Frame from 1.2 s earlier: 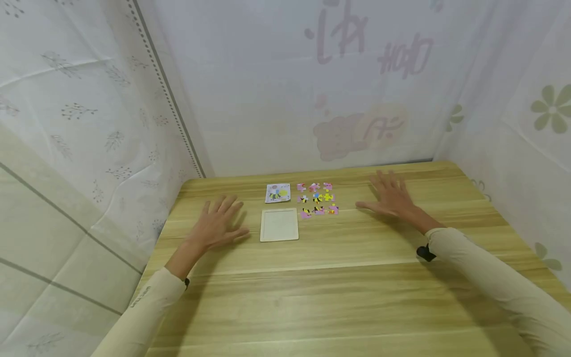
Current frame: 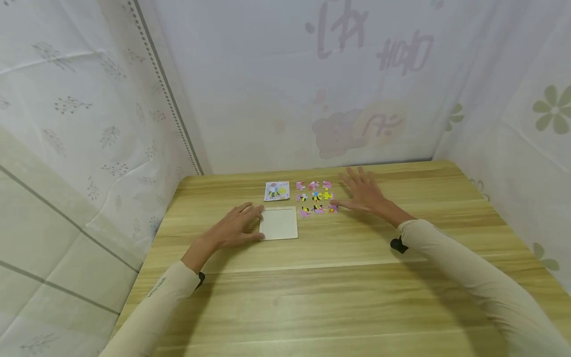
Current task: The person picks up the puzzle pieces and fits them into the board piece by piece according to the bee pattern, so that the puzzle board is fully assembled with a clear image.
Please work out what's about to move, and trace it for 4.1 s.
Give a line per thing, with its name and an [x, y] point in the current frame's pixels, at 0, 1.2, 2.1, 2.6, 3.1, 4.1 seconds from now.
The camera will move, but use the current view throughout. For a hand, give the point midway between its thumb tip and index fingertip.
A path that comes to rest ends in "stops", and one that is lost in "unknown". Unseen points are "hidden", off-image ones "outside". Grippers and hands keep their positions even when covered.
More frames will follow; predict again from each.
pink corner puzzle piece: [301, 185] [301, 185] [301, 185] [300, 186] [296, 190] [279, 210]
right hand: [332, 188] [306, 185] [297, 185] [294, 187] [291, 190] [275, 210]

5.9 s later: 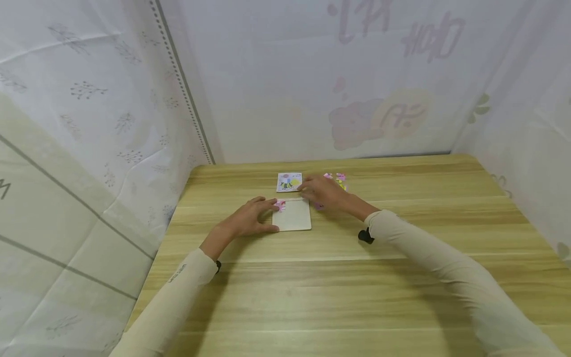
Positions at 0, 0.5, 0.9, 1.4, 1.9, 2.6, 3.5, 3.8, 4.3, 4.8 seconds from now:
pink puzzle piece with red flower: [327, 176] [327, 176] [327, 176] [328, 178] [322, 181] [308, 191] [291, 204] stops
right hand: [294, 194] [310, 185] [320, 178] [320, 180] [316, 181] [303, 193] [287, 206] [285, 207] [285, 207] [296, 199]

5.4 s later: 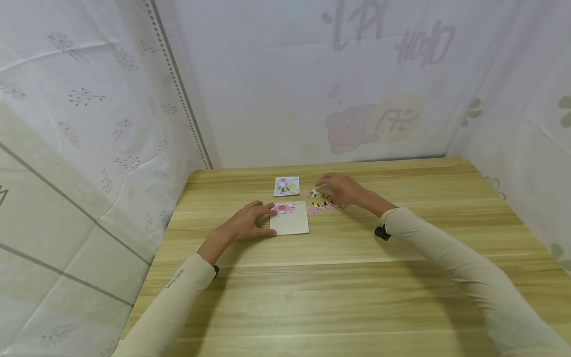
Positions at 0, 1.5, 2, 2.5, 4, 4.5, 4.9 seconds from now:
pink flowered corner puzzle piece: hidden [335, 182] [324, 188] [311, 194] [297, 208] stops
right hand: [313, 190] [328, 184] [319, 190] [309, 198] [292, 211] [293, 211] [297, 203]

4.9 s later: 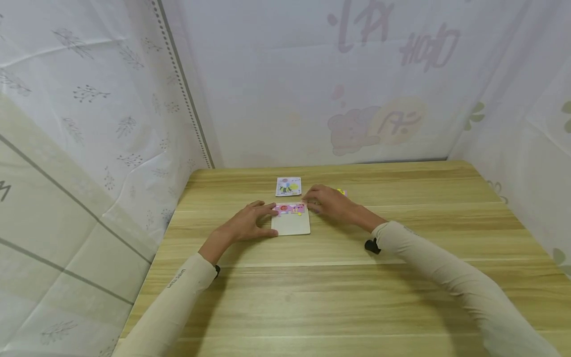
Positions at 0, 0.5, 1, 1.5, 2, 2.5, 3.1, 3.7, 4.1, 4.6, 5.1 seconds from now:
puzzle piece with white bee wing: hidden [315, 193] [309, 197] [297, 207] [286, 216] [280, 218] stops
right hand: [299, 204] [308, 196] [303, 198] [292, 208] [282, 216] [274, 221] [273, 221] [273, 221] [275, 220] [293, 210] [312, 201]

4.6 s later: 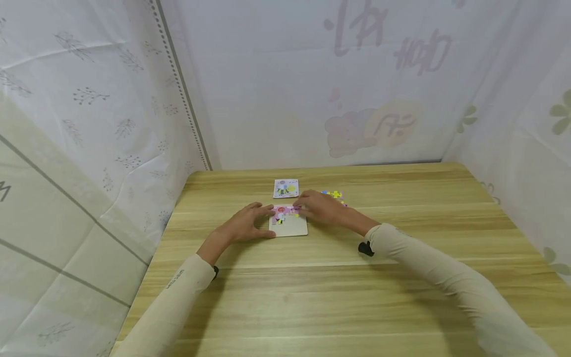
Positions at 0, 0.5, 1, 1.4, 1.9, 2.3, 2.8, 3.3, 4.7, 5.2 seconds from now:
blue-winged striped bee puzzle piece: [325, 193] [325, 193] [325, 195] [322, 197] [315, 201] [308, 207] [299, 213] [290, 218] stops
right hand: [291, 211] [309, 202] [321, 197] [318, 197] [311, 200] [304, 206] [293, 214] [286, 219] [285, 219] [301, 208]

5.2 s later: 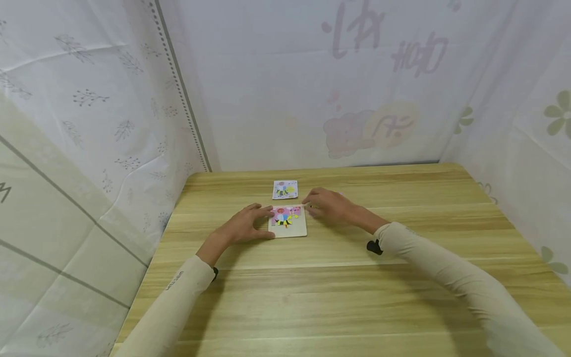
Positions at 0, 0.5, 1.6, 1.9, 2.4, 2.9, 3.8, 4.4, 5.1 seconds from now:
yellow bee face puzzle piece: hidden hidden [332, 198] [325, 200] [315, 204] [304, 212] [293, 219] stops
right hand: [300, 208] [316, 201] [328, 199] [323, 201] [312, 206] [301, 214] [290, 221] [290, 222] [304, 213]

